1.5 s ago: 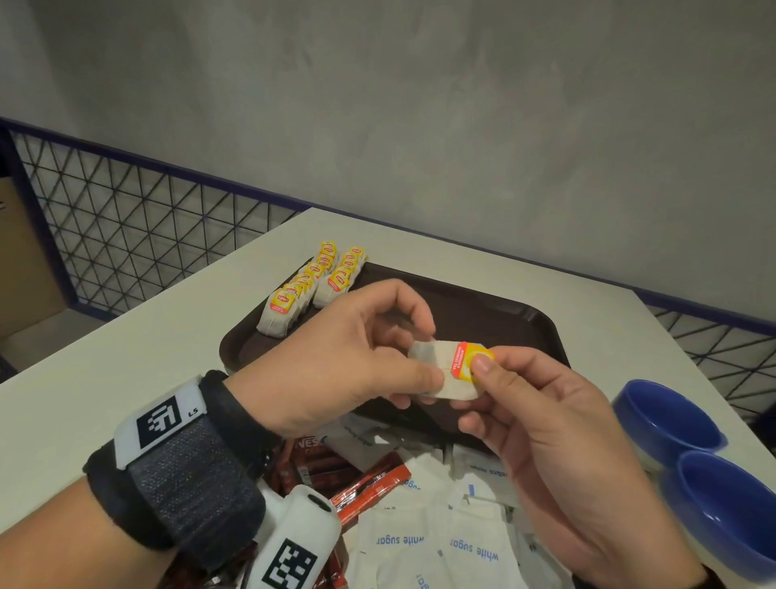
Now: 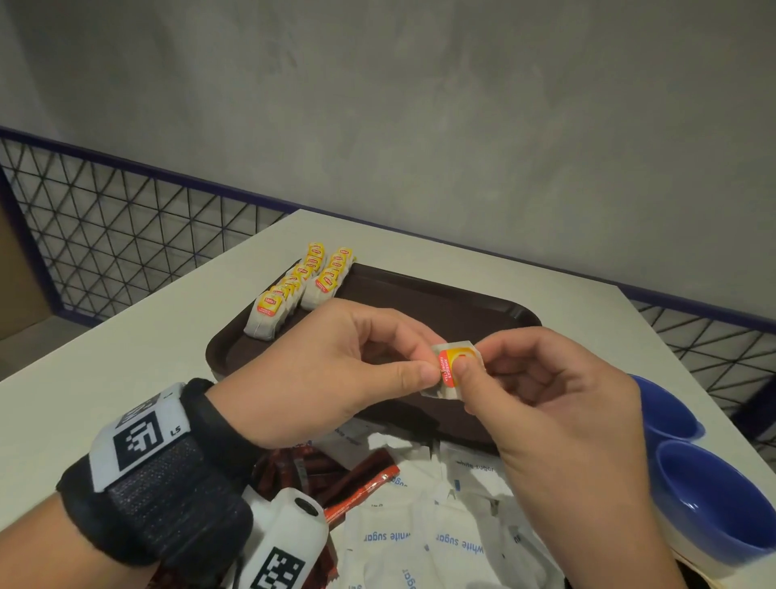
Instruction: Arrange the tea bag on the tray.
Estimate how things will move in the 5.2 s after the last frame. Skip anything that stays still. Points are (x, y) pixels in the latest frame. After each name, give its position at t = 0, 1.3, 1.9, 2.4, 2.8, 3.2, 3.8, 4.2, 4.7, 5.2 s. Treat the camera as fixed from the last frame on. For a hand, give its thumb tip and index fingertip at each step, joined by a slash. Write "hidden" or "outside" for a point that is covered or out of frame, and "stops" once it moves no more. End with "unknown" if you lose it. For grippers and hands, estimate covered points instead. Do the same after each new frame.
Lipton tea bag: (452, 368) (325, 305) (315, 299) stops
Lipton tea bag: hidden hidden hidden (120, 444) (136, 424) (37, 580) (115, 421) (341, 350) (372, 375) (381, 341)
Lipton tea bag: hidden hidden hidden (89, 563) (89, 563) outside (144, 403) (346, 323) (360, 353) (317, 297)
left hand: (432, 375)/(434, 379) (154, 189)/(157, 196) (142, 195)/(142, 199) (71, 182)/(71, 186) (65, 184)/(66, 186) (54, 207)/(45, 203) (77, 176)/(76, 181) (301, 269)/(323, 284) (353, 347)/(353, 358) (306, 279)/(318, 285)
right hand: (452, 367)/(465, 355) (322, 303)/(333, 297) (300, 284)/(321, 276) (97, 467)/(146, 426) (144, 443)/(140, 414) outside/(4, 550) (90, 454)/(133, 415) (330, 358)/(340, 344) (381, 353)/(384, 354) (386, 337)/(391, 322)

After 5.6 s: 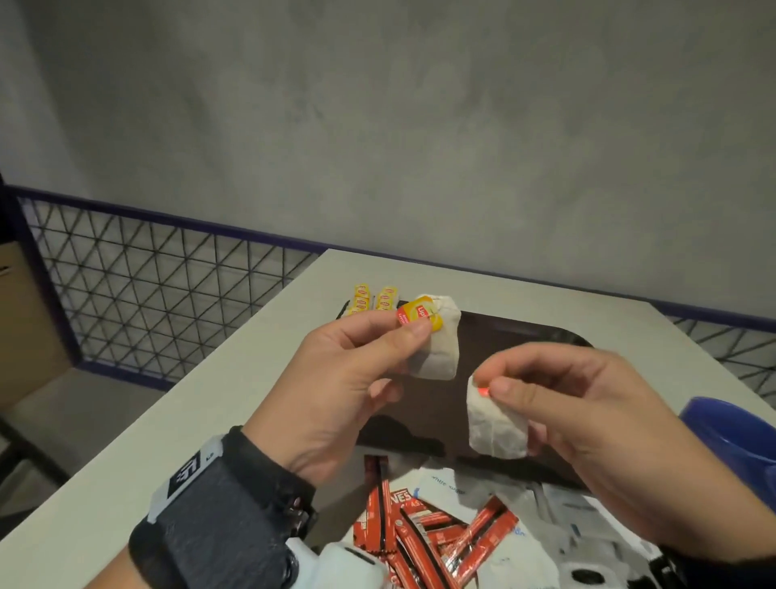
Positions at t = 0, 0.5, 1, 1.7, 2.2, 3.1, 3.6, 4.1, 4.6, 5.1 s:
Lipton tea bag: (496, 419) (492, 404) (500, 402) (486, 419) (521, 389) (530, 410) (529, 419) (524, 423) (510, 424) (513, 427)
Lipton tea bag: (430, 336) (449, 342) (447, 342) (448, 340) (462, 359) (497, 421) (473, 391) (461, 393) (450, 383) (460, 385)
left hand: (426, 328)/(433, 330) (441, 351)/(447, 345) (448, 350)/(449, 347) (452, 346)/(449, 347) (456, 344)/(474, 361) (517, 459)/(497, 432) (506, 428)/(471, 423) (492, 416)/(473, 384) (509, 405)/(492, 368) (501, 425)/(499, 366)
right hand: (484, 390)/(478, 387) (487, 386)/(481, 372) (490, 374)/(490, 382) (476, 396)/(473, 403) (547, 369)/(512, 368) (523, 368)/(513, 373) (536, 367)/(513, 374) (533, 370)/(501, 380) (518, 388)/(502, 380) (513, 386)/(496, 381)

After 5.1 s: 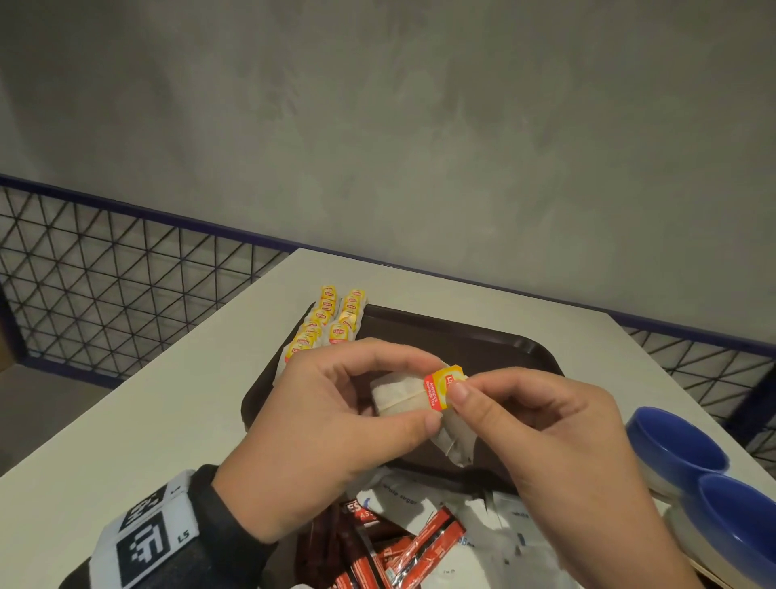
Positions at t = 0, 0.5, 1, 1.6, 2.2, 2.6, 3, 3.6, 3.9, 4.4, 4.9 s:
Lipton tea bag: (456, 440) (459, 443) (461, 441) (477, 437) (475, 430) (469, 427) (471, 411) (449, 419) (451, 423) (436, 421) (337, 372)
Lipton tea bag: (410, 395) (431, 392) (441, 393) (448, 397) (442, 408) (436, 408) (412, 376) (429, 397) (435, 405) (425, 410) (333, 366)
left hand: (445, 437)/(446, 377) (452, 424)/(435, 383) (433, 412)/(439, 395) (438, 419)/(442, 418) (442, 408)/(428, 375) (434, 402)/(432, 393) (420, 375)/(408, 365) (433, 407)/(433, 394) (451, 411)/(440, 397) (426, 395)/(431, 388) (192, 254)/(197, 259)
right hand: (458, 398)/(442, 393) (465, 404)/(444, 394) (465, 394)/(450, 388) (457, 399)/(456, 392) (455, 406)/(453, 400) (459, 405)/(446, 398) (478, 417)/(477, 371) (452, 410)/(451, 374) (453, 412)/(450, 371) (448, 418)/(430, 399) (341, 370)/(344, 363)

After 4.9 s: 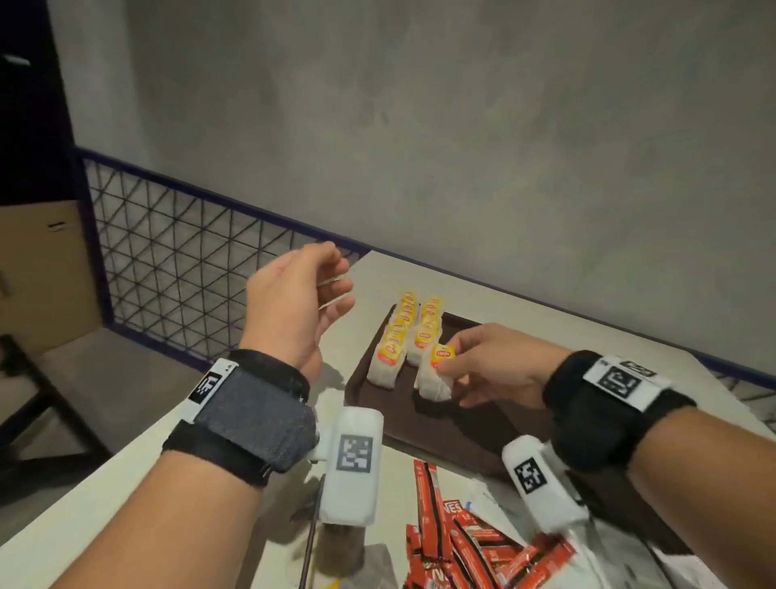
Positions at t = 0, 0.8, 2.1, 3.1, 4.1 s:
Lipton tea bag: (435, 374) (423, 362) (422, 348) stops
Lipton tea bag: (432, 368) (420, 355) (393, 387) hidden hidden
pair of Lipton tea bags: hidden hidden (350, 574) (567, 424) (573, 452)
left hand: (333, 248)/(340, 253) (335, 260)/(341, 265) (299, 255)/(305, 258) (553, 432)/(549, 414) (558, 429)/(560, 426)
right hand: (439, 373)/(442, 366) (422, 381)/(421, 367) (343, 587)/(364, 526) (566, 413)/(524, 428) (601, 439)/(571, 426)

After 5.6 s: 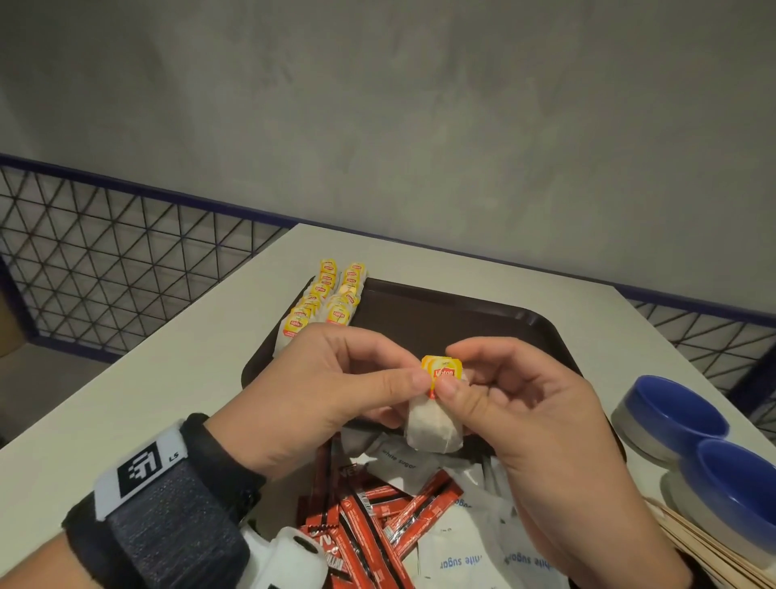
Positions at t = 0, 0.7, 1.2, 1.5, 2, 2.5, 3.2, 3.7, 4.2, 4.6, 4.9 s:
pair of Lipton tea bags: (435, 407) (427, 408) (350, 333) (324, 346) (330, 340) (332, 338) (308, 333) (321, 330) (328, 337) stops
left hand: (425, 384)/(433, 384) (418, 384)/(422, 377) (224, 231)/(227, 243) (197, 231)/(201, 235) (185, 224)/(189, 228) (182, 222)/(190, 227) (125, 206)/(130, 215) (108, 204)/(116, 213) (121, 207)/(133, 214) (121, 209)/(129, 218) (106, 205)/(112, 213)
right hand: (441, 397)/(443, 362) (433, 409)/(425, 390) (347, 333)/(356, 330) (324, 349)/(325, 332) (320, 369)/(328, 318) (316, 369)/(332, 316) (287, 354)/(299, 325) (318, 352)/(343, 326) (325, 329)/(340, 323) (332, 326)/(342, 321) (237, 405)/(260, 401)

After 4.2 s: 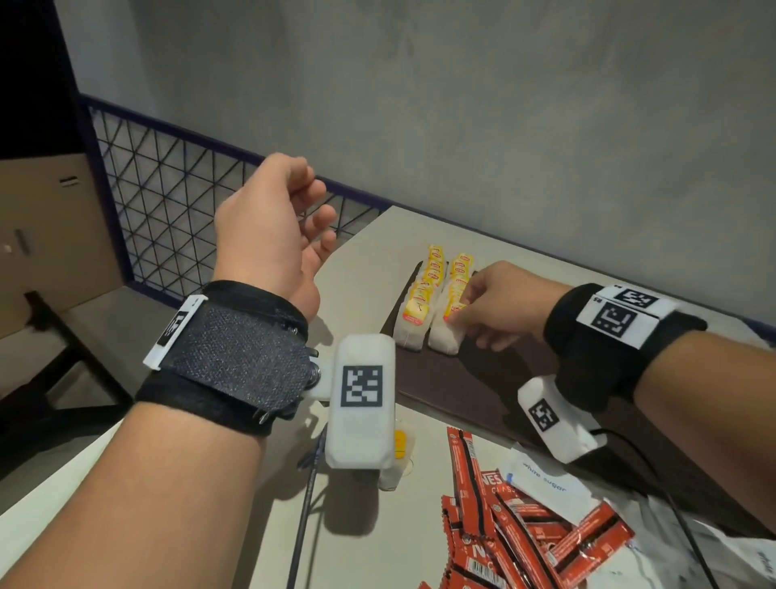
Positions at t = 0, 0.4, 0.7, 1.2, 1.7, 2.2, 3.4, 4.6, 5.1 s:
Lipton tea bag: (395, 459) (395, 459) (395, 459) (384, 496) (417, 511) (420, 503) (723, 426) (633, 334) (659, 399)
left hand: (305, 165)/(317, 173) (305, 167)/(314, 176) (292, 161)/(300, 170) (301, 163)/(307, 167) (372, 150)/(382, 166) (397, 162)/(409, 183) outside/(769, 430) (652, 297)/(650, 303) (734, 361)/(760, 403)
right hand: (449, 319)/(465, 316) (456, 317)/(469, 314) (394, 388)/(414, 387) (357, 483)/(375, 443) (390, 471)/(408, 438) (431, 457)/(410, 443) outside (710, 454)/(711, 421) (703, 450)/(690, 399)

